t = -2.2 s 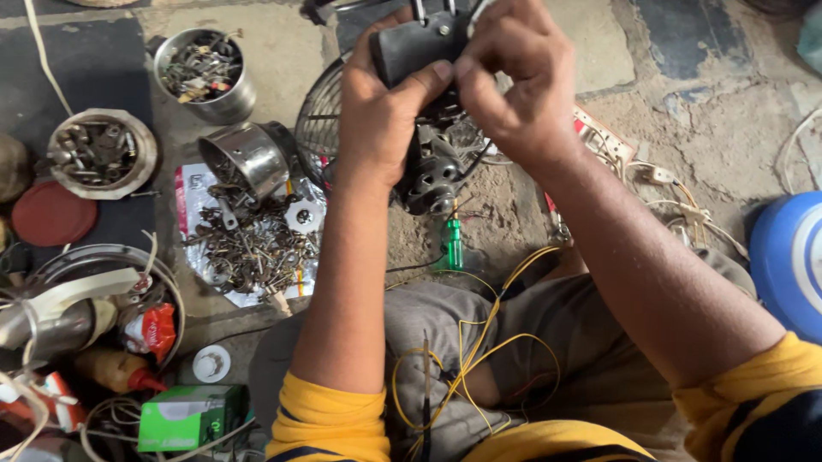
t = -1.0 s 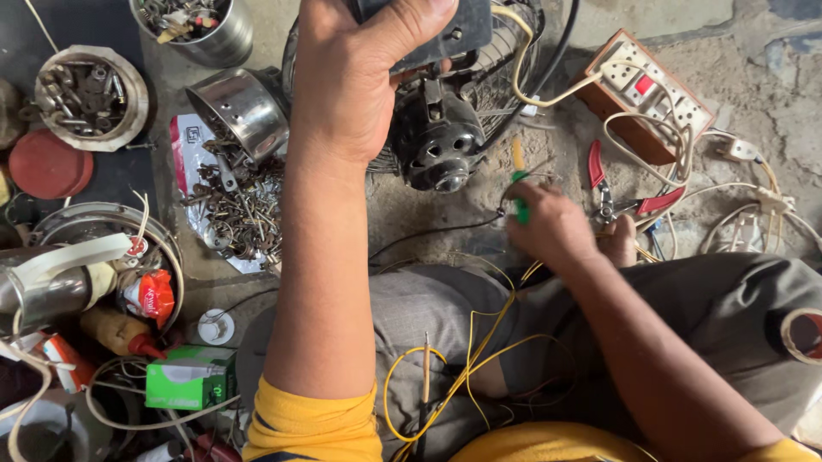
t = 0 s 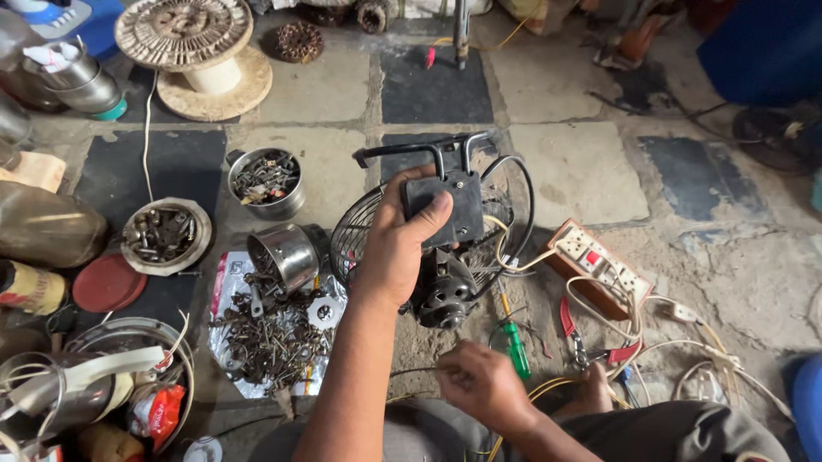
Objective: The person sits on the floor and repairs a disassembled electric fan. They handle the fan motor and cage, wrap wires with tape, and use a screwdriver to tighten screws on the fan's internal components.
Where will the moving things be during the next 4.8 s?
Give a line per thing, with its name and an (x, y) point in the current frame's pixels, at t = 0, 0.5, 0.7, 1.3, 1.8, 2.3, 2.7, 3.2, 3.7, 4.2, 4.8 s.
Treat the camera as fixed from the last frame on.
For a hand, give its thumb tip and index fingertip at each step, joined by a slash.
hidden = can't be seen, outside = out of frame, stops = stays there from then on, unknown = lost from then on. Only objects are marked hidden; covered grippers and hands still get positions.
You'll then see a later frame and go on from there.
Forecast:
black electric fan with wire cage: (434, 246) (432, 247) (432, 248) (429, 244) (430, 246) (430, 246) (431, 246) (434, 245) (440, 258) (451, 259) (462, 244)
left hand: (442, 195)/(436, 170) (452, 194)/(443, 169) (455, 193)/(445, 168) (455, 191)/(447, 167) (453, 193)/(447, 169) (456, 194)/(447, 170) (460, 198)/(448, 170) (457, 196)/(441, 179) (470, 200)/(457, 184) (478, 197)/(461, 184) (461, 209)/(461, 193)
right hand: (442, 367)/(441, 358) (471, 236)/(475, 226) (474, 235)/(476, 224) (469, 233)/(480, 225) (456, 235)/(481, 230) (466, 256)/(481, 226) (469, 251)/(489, 238) (484, 217)/(483, 196) (484, 267)/(505, 149) (496, 218)/(482, 165) (514, 176)/(503, 156)

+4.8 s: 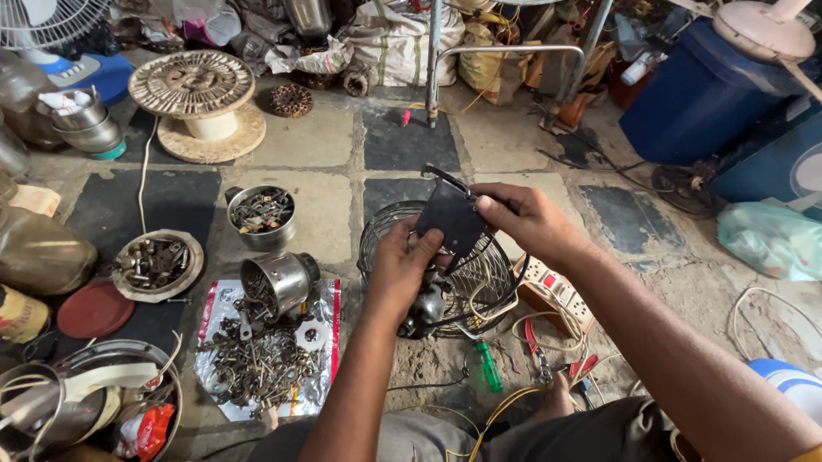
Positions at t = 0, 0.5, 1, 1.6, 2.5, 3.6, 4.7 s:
black electric fan with wire cage: (439, 263) (437, 266) (438, 263) (446, 268) (432, 268) (420, 265) (368, 297)
left hand: (439, 232)/(437, 222) (433, 231)/(433, 227) (433, 229)/(434, 219) (439, 232)/(437, 222) (426, 236)/(423, 219) (414, 248)/(370, 193) (327, 240)/(302, 209)
right hand: (481, 205)/(471, 192) (475, 205)/(467, 195) (475, 205)/(465, 193) (465, 211)/(454, 188) (437, 213)/(431, 195) (417, 179)/(400, 188) (433, 330)/(424, 284)

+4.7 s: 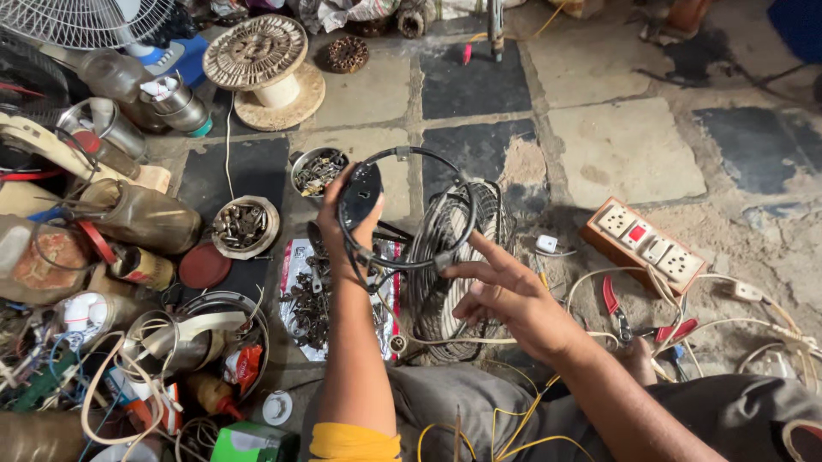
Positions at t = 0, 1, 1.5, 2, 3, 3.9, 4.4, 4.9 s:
black electric fan with wire cage: (424, 254) (456, 264) (465, 267) (453, 264) (459, 266) hidden hidden (481, 262)
green-handled screwdriver: (547, 327) (547, 327) (547, 327) (547, 327) (738, 357) (549, 375) stops
left hand: (380, 199)/(353, 169) (414, 212)/(394, 168) (388, 198)/(397, 177) (370, 198)/(381, 177) (380, 201)/(383, 173) unknown
right hand: (484, 289)/(477, 242) (509, 259)/(498, 233) (533, 296)/(522, 263) (559, 329)/(568, 308) (779, 385)/(742, 379) outside outside outside

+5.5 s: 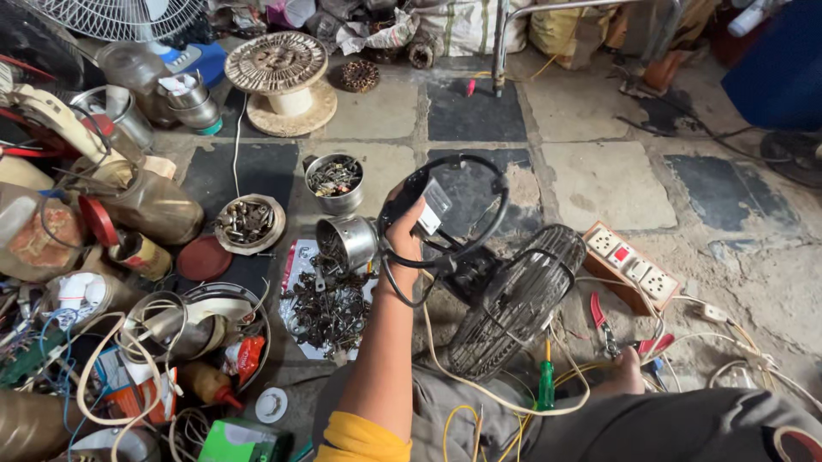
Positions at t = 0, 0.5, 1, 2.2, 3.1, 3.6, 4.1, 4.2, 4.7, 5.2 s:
black electric fan with wire cage: (478, 273) (485, 277) (486, 277) (483, 279) (484, 279) (484, 280) (489, 282) stops
thin yellow screwdriver: hidden hidden (544, 266) (488, 249) (467, 244) (477, 243) (482, 241) (472, 241) stops
left hand: (420, 199)/(417, 177) (432, 201)/(427, 177) (435, 202)/(430, 178) (433, 200)/(426, 175) (436, 201)/(431, 176) (442, 203)/(437, 178) (448, 202)/(443, 177) (449, 199)/(443, 174) (454, 202)/(451, 178) (454, 202)/(450, 176)
right hand: (551, 424)/(532, 409) (638, 362)/(621, 340) (541, 277)/(538, 255) (495, 262)/(484, 239) (488, 255)/(478, 238) (479, 238)/(485, 249) (488, 247)/(495, 248) (493, 255)/(501, 249) (491, 248)/(497, 251) (485, 248)/(494, 252)

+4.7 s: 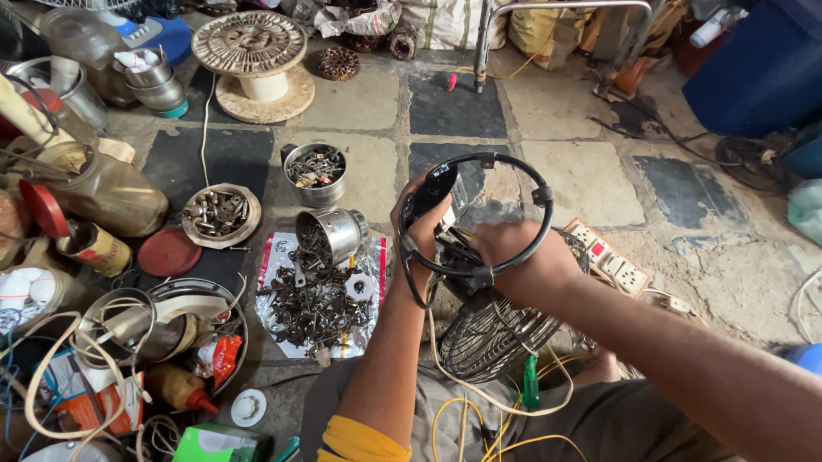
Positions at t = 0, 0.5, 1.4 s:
black electric fan with wire cage: (480, 278) (481, 279) (459, 268)
left hand: (444, 196)/(440, 171) (444, 196)/(441, 169) (415, 209)/(382, 192)
right hand: (480, 242)/(485, 246) (475, 242)/(483, 246) (455, 234)/(451, 207)

